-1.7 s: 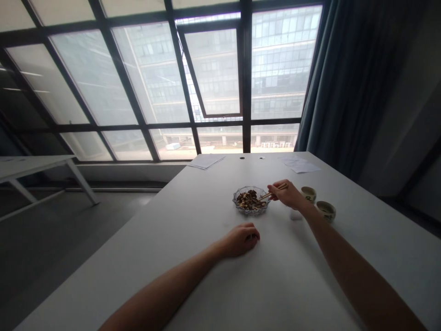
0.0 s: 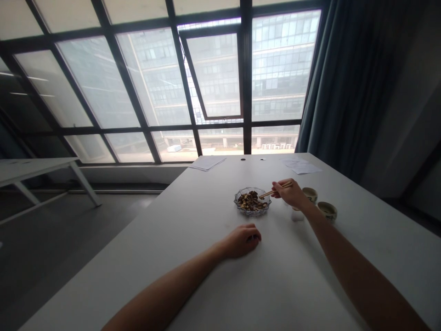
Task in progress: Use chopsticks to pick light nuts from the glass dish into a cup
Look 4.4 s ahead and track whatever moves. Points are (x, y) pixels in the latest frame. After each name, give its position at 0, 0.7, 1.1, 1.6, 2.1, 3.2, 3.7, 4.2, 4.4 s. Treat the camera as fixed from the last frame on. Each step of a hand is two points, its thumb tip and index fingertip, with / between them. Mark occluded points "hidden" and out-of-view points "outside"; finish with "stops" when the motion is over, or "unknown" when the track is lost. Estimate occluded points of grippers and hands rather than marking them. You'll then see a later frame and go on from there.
pair of wooden chopsticks: (276, 190) (318, 185) (276, 195) (270, 198) (271, 199) (329, 178) (299, 179) (274, 197) (273, 197)
right hand: (268, 182)/(272, 190) (304, 177)/(310, 184) (267, 192)/(273, 197) (264, 193)/(268, 202) (265, 194)/(270, 203) (323, 172)/(324, 178) (290, 173)/(293, 178) (265, 193)/(270, 201) (263, 194)/(268, 201)

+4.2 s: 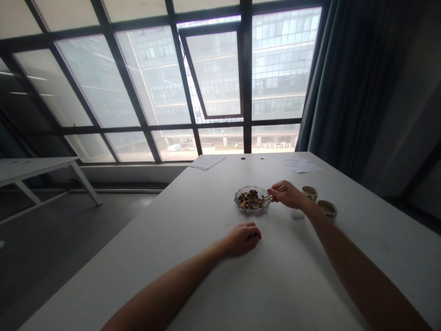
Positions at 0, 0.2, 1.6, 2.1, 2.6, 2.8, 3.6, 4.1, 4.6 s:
pair of wooden chopsticks: (274, 195) (273, 195) (274, 193) (289, 183) (304, 174) (278, 188) (273, 194) (317, 176) hidden

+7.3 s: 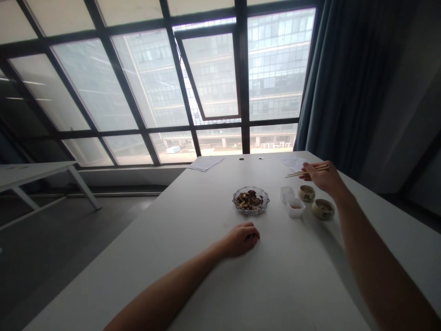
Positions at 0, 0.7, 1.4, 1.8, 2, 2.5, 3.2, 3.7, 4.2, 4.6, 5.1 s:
pair of wooden chopsticks: (307, 171) (255, 197) (281, 181) (312, 183) (310, 180) (259, 193) (280, 181) (311, 187) (266, 190) (257, 196) (265, 189)
right hand: (300, 163)/(301, 170) (250, 194)/(253, 200) (274, 173)/(276, 181) (299, 172)/(306, 181) (298, 170)/(302, 179) (253, 189)/(256, 196) (272, 174)/(274, 181) (298, 178)/(303, 185) (260, 187)/(262, 194) (254, 194)/(256, 202) (259, 185)/(263, 194)

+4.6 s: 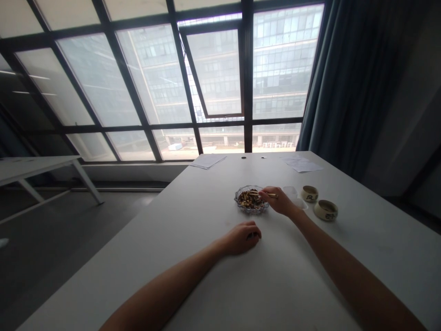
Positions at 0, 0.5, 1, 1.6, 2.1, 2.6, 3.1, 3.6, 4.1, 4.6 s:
pair of wooden chopsticks: (261, 195) (270, 188) (320, 178) (309, 176) (265, 194) (266, 193) (308, 173) (325, 176) (291, 176) (262, 197)
right hand: (259, 192)/(260, 200) (264, 184)/(268, 193) (311, 170)/(314, 177) (299, 168)/(302, 175) (257, 189)/(261, 197) (259, 188)/(262, 197) (296, 166)/(298, 172) (317, 168)/(320, 175) (286, 168)/(286, 175) (255, 194)/(259, 201)

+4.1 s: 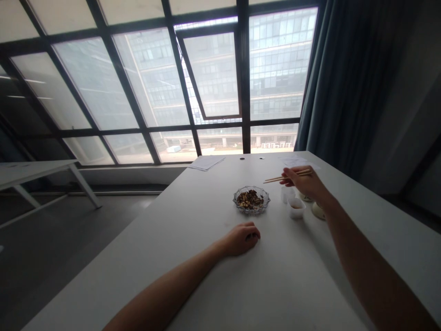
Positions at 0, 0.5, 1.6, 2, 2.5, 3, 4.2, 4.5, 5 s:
pair of wooden chopsticks: (287, 177) (259, 198) (324, 176) (321, 175) (265, 192) (258, 197) (259, 196) (260, 196) (276, 184)
right hand: (282, 169)/(282, 176) (252, 195)/(257, 202) (316, 167)/(319, 174) (313, 167)/(316, 173) (259, 187)/(262, 194) (252, 194)/(257, 201) (252, 192)/(258, 200) (254, 191)/(257, 199) (268, 177)/(271, 186)

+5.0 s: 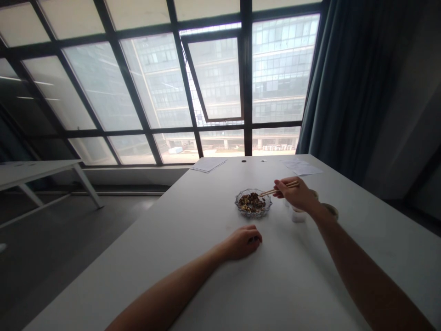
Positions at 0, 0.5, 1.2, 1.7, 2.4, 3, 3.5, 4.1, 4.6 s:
pair of wooden chopsticks: (279, 188) (313, 189) (266, 197) (264, 198) (264, 197) (265, 199) (269, 194) (331, 181) (296, 182)
right hand: (271, 182)/(274, 190) (300, 181)/(304, 187) (259, 192)/(262, 200) (259, 191)/(262, 199) (259, 191)/(261, 198) (258, 194)/(262, 201) (263, 187)/(266, 194) (319, 170)/(324, 176) (289, 173)/(291, 181)

